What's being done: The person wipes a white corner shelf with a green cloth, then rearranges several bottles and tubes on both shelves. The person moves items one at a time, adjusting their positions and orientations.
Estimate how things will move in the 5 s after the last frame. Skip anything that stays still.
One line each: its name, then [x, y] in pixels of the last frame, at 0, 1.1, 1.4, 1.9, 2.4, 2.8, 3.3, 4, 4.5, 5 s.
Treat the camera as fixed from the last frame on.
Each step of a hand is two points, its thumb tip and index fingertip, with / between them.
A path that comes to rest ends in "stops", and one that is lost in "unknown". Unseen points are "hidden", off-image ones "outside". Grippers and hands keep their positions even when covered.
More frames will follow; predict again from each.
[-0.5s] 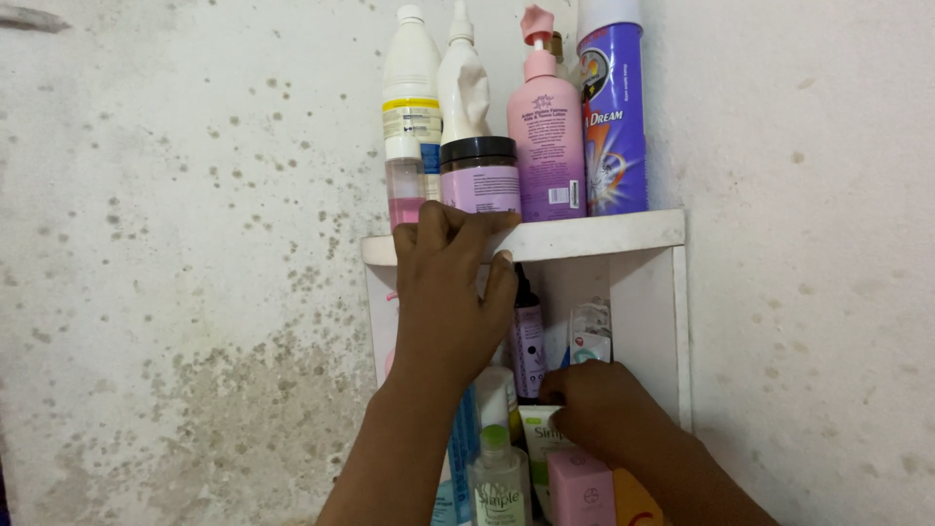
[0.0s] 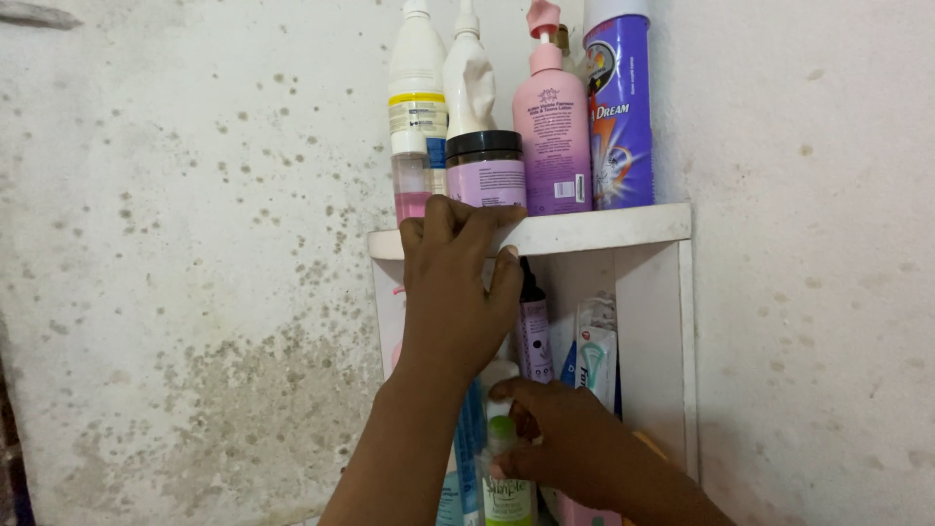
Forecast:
clear Simple bottle with green cap: [505, 479] [526, 479] [527, 479] [527, 481] [531, 483] stops
right hand: [490, 469]/[492, 404] [526, 439]/[513, 401] [525, 438]/[512, 395] [524, 441]/[512, 395] [528, 434]/[515, 403] [532, 428]/[514, 401] [532, 434]/[513, 404] [530, 430]/[516, 406] [529, 427]/[515, 396] [542, 416]/[526, 388]

